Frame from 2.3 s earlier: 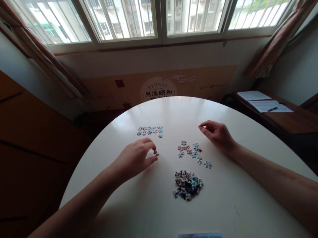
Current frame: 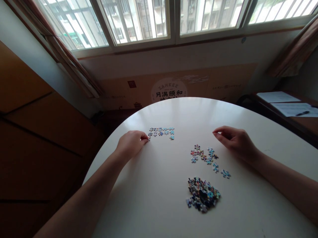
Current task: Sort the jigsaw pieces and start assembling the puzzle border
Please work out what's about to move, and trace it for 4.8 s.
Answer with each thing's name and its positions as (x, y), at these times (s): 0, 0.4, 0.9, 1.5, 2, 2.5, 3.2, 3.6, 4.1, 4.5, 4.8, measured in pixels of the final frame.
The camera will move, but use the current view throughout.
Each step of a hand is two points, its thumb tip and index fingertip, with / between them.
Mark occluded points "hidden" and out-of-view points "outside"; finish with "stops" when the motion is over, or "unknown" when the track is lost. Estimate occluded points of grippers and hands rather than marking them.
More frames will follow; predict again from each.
black and white jigsaw piece: hidden hidden hidden hidden (196, 178) (191, 167) (191, 164) (188, 159) (194, 160) stops
left hand: (146, 140)/(148, 141) (146, 139)/(148, 140) (166, 148)/(166, 149) (198, 182)/(196, 178) (192, 180)/(193, 180) (183, 162)/(186, 163) (184, 165)/(187, 167) (181, 157)/(183, 161) (189, 167)/(195, 168) (191, 181)/(196, 180) (187, 176)/(188, 179)

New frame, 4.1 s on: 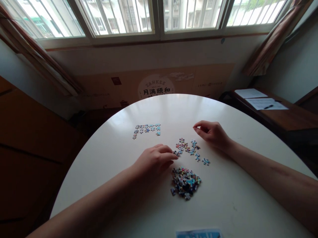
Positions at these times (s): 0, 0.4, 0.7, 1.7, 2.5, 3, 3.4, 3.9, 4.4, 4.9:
orange and blue jigsaw piece: hidden (176, 171) (173, 171) (171, 157) (173, 154) stops
yellow-green jigsaw piece: hidden hidden hidden hidden (172, 178) (170, 175) (170, 174) (176, 166) stops
left hand: (173, 161)/(179, 161) (175, 173)/(180, 172) (171, 169)/(173, 172) (163, 160)/(166, 161) (169, 175)/(171, 179) (167, 172)/(167, 175) (166, 173)/(164, 175) (167, 172)/(174, 169) (170, 176)/(170, 177) (168, 173)/(171, 171)

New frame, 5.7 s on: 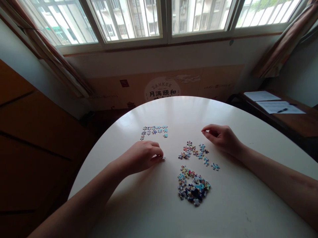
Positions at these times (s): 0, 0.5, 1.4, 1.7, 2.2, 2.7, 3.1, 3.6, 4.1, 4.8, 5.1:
grey-purple jigsaw piece: (163, 158) (156, 151) (150, 143) (148, 139) stops
left hand: (160, 157)/(161, 161) (156, 154)/(157, 153) (147, 145)/(151, 144) (146, 141)/(148, 140) (145, 140)/(147, 139) (145, 139)/(146, 137) (149, 137)/(150, 138) (171, 155)/(161, 161) (189, 159)/(167, 163) (174, 154)/(166, 160) (174, 160)/(172, 162)

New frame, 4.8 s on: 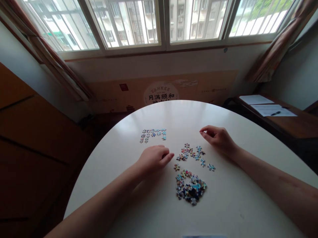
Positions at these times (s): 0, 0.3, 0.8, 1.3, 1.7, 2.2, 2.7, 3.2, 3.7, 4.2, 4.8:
yellow-green jigsaw piece: (177, 167) (177, 167) (177, 167) (177, 167) (177, 167) (177, 167) (178, 166) (182, 161) stops
pink-orange jigsaw piece: (189, 175) (189, 175) (189, 172) (189, 162) (189, 162) (192, 156) (193, 154) hidden hidden hidden hidden
pale yellow-green jigsaw piece: (185, 173) (185, 173) (185, 172) (186, 165) (186, 164) (186, 163) (189, 162) stops
bright blue jigsaw piece: hidden hidden hidden hidden hidden (180, 177) (180, 177) (180, 177) (181, 177) (182, 170) (181, 171)
pink and lilac jigsaw piece: hidden hidden hidden hidden hidden hidden hidden (181, 184) (181, 184) (182, 175) (184, 179)
left hand: (173, 155)/(165, 162) (173, 161)/(171, 163) (174, 168)/(187, 175) (176, 163)/(189, 164) (172, 163)/(185, 167) (169, 158)/(180, 164) (169, 159)/(177, 168) (171, 160)/(181, 165) (170, 171)/(180, 178) (174, 167)/(181, 171) (172, 165)/(180, 171)
right hand: (202, 133)/(201, 134) (202, 134)/(201, 134) (203, 135)/(202, 135) (203, 135)/(201, 135) (193, 163)/(190, 165) (197, 159)/(193, 161) (201, 157)/(193, 163) (203, 178)/(199, 180) (205, 182)/(199, 182) (198, 172)/(185, 175) (202, 173)/(186, 181)

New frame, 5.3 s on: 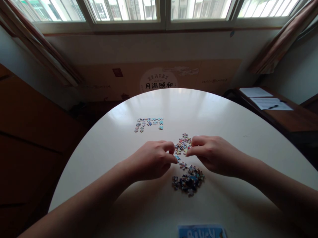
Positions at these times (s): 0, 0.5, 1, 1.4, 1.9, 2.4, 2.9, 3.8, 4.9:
pink and lilac jigsaw piece: (183, 166) (185, 156) (186, 153) stops
blue and lilac jigsaw piece: hidden hidden (191, 169) (191, 169) (192, 168) (193, 158) (187, 163) (149, 140) (148, 130)
left hand: (168, 159)/(176, 166) (168, 159)/(175, 166) (173, 160)/(181, 165) (175, 168)/(187, 174) (176, 168)/(189, 175) (176, 161)/(187, 165) (182, 164)/(184, 166) (135, 152)/(141, 154) (135, 149)/(145, 129)
right hand: (196, 152)/(187, 158) (196, 154)/(183, 161) (196, 165)/(192, 170) (199, 165)/(196, 170) (198, 165)/(201, 170) (200, 157)/(200, 161) (192, 165)/(191, 167) (209, 124)/(207, 125) (205, 127)/(204, 127)

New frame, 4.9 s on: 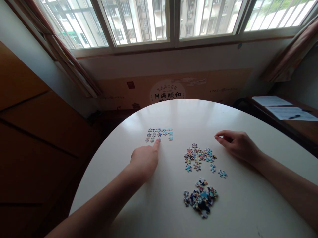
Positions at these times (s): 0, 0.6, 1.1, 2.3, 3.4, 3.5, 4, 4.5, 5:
dark teal jigsaw piece: hidden hidden (213, 188) (211, 183) (169, 166) (169, 166) (170, 164) (165, 153) (163, 154)
left hand: (147, 158)/(157, 139) (149, 154)/(157, 138) (159, 157)/(164, 139) (152, 154)/(157, 139) (165, 159)/(163, 166) (165, 159)/(162, 165) (167, 165)/(164, 170) (160, 151)/(157, 156) (149, 171)/(162, 158)
right hand: (217, 138)/(216, 138) (216, 138)/(215, 138) (218, 193)/(213, 190) (218, 186)/(212, 186) (218, 138)/(211, 138) (218, 136)/(212, 136) (216, 136)/(211, 136) (214, 140)/(209, 140) (213, 142)/(208, 141)

